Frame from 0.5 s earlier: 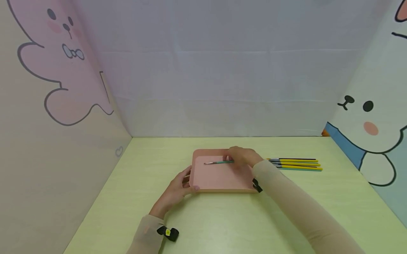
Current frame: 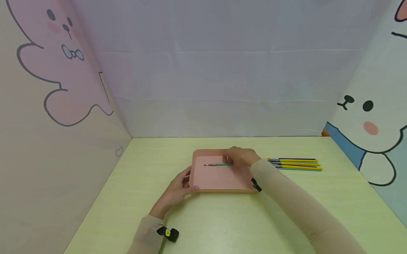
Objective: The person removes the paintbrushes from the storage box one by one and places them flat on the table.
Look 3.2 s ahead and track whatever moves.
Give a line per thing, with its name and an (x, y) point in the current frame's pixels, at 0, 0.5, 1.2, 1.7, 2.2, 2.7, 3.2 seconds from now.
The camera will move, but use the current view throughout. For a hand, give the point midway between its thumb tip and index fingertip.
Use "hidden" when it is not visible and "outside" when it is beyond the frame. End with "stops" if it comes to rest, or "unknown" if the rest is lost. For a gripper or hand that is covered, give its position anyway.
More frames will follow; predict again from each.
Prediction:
teal-handled paintbrush: (225, 164) (225, 163) (248, 156) (270, 159) (281, 164) (288, 168) (290, 170)
right hand: (230, 164) (231, 161) (259, 156) (278, 160) (289, 166) (298, 169) (298, 171)

